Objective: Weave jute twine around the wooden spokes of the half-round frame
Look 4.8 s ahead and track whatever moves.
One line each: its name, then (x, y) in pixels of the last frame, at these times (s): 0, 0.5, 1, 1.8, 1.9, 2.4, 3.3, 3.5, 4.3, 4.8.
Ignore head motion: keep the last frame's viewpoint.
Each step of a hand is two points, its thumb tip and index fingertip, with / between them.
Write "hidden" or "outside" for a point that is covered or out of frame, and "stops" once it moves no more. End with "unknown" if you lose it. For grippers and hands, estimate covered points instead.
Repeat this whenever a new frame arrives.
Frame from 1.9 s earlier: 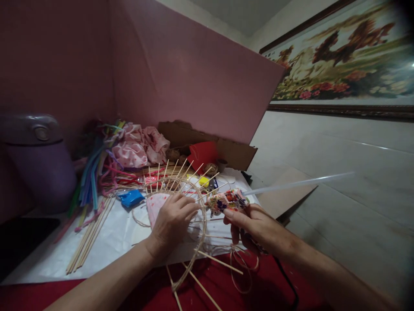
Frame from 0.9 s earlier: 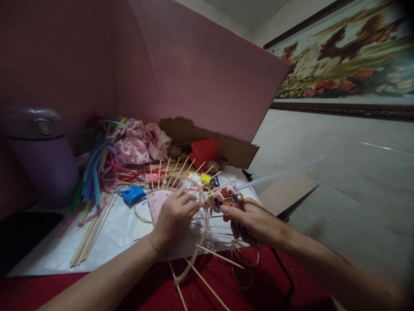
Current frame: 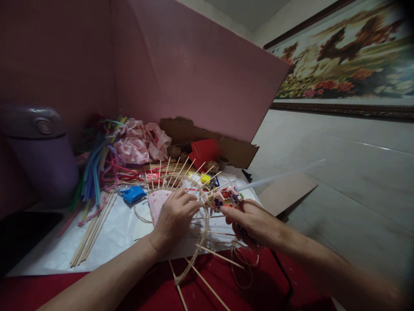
floral hot glue gun: (227, 200) (228, 200) (228, 200) (231, 198) (230, 198) (233, 195) (235, 197) (230, 199) (286, 183) (256, 216)
right hand: (222, 207)/(230, 228) (222, 208)/(231, 229) (222, 208)/(233, 230) (224, 205)/(229, 221) (224, 204)/(229, 221) (224, 202)/(228, 220) (227, 203)/(230, 221) (223, 205)/(227, 223) (272, 192)/(270, 197) (262, 222)/(261, 218)

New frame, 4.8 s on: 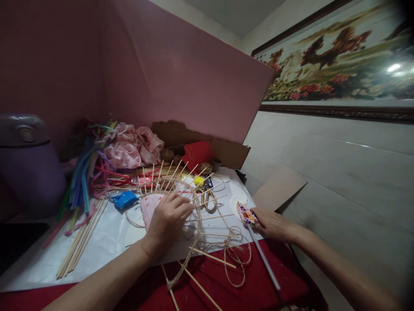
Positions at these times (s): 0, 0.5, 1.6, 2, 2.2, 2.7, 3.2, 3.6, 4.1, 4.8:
jute twine: (235, 251) (235, 251) (241, 242) (241, 241) (241, 241) (241, 242) (240, 241) hidden hidden (225, 275)
right hand: (254, 221)/(253, 217) (209, 223)/(208, 225) (200, 210)/(200, 213) (200, 210)/(200, 214) (200, 209)/(200, 213) (200, 209)/(201, 214) (201, 209)/(202, 214) (201, 210)/(201, 213) (203, 212)/(202, 215) (205, 212)/(201, 213)

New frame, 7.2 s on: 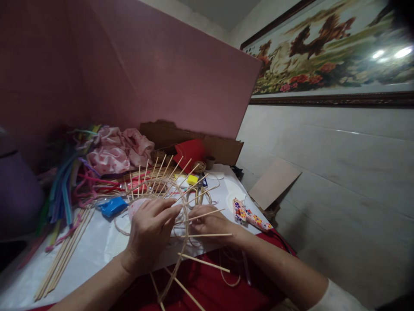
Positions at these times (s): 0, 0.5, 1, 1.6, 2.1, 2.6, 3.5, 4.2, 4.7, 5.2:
jute twine: (230, 261) (229, 259) (228, 253) (228, 245) (223, 252) stops
left hand: (177, 212)/(183, 210) (177, 213)/(184, 211) (178, 213)/(184, 211) (178, 213)/(185, 211) (181, 213)/(188, 212) (183, 215)/(188, 212) stops
right hand: (192, 226)/(189, 229) (194, 223)/(190, 226) (206, 209)/(206, 217) (222, 170)/(221, 179) (203, 212)/(192, 211) (199, 211)/(189, 211) (199, 211)/(191, 211) (198, 212)/(190, 213) (198, 213)/(190, 214) (198, 210)/(192, 211)

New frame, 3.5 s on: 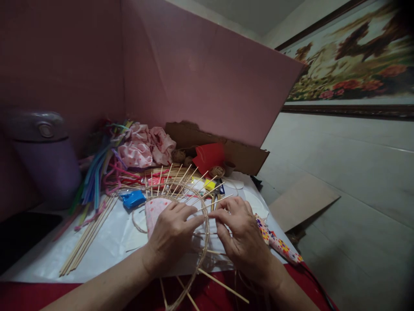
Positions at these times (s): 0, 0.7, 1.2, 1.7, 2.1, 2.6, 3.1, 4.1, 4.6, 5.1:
right hand: (218, 221)/(209, 219) (217, 222)/(207, 220) (216, 223)/(208, 222) (217, 220)/(209, 219) (215, 222)/(208, 223) (217, 221)/(210, 219) (211, 221)/(210, 222) (211, 216)/(211, 219) (219, 210)/(216, 214) (217, 217)/(210, 220)

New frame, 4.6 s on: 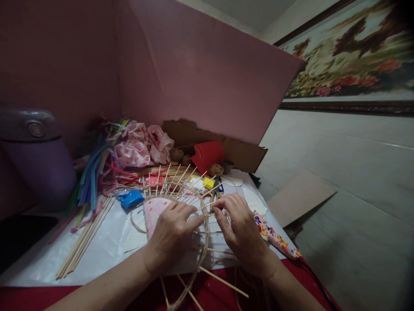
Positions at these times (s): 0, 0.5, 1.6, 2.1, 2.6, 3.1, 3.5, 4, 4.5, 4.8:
jute twine: (245, 280) (244, 280) (244, 279) (244, 279) (244, 279) (244, 280) (244, 280) (246, 278) (246, 267) (246, 264)
right hand: (218, 208)/(216, 212) (216, 215)/(210, 218) (218, 213)/(210, 214) (215, 211)/(212, 215) (213, 215)/(212, 218) (215, 212)/(212, 216) (215, 212)/(213, 216) (226, 202)/(223, 207) (234, 202)/(235, 207) (239, 197)/(241, 202)

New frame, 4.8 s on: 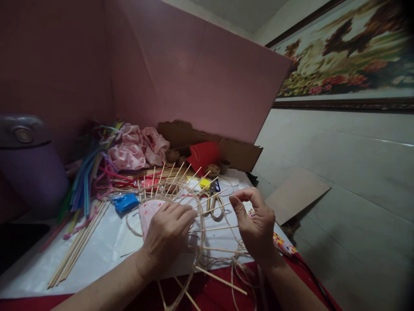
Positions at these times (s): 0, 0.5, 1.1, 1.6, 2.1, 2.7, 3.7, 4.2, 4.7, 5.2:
jute twine: (240, 263) (240, 263) (241, 272) stops
left hand: (193, 218)/(199, 217) (193, 217)/(201, 210) (188, 218)/(202, 211) (188, 218)/(201, 211) (192, 218)/(196, 209) (189, 218)/(201, 213) (190, 218)/(201, 214) (192, 219)/(200, 214) (192, 218)/(201, 214) (193, 220)/(204, 210)
right hand: (233, 197)/(235, 202) (241, 193)/(241, 197) (223, 195)/(222, 203) (222, 197)/(222, 206) (222, 196)/(221, 203) (221, 198)/(219, 206) (222, 199)/(220, 206) (222, 197)/(221, 205) (221, 199)/(221, 206) (220, 202)/(224, 205)

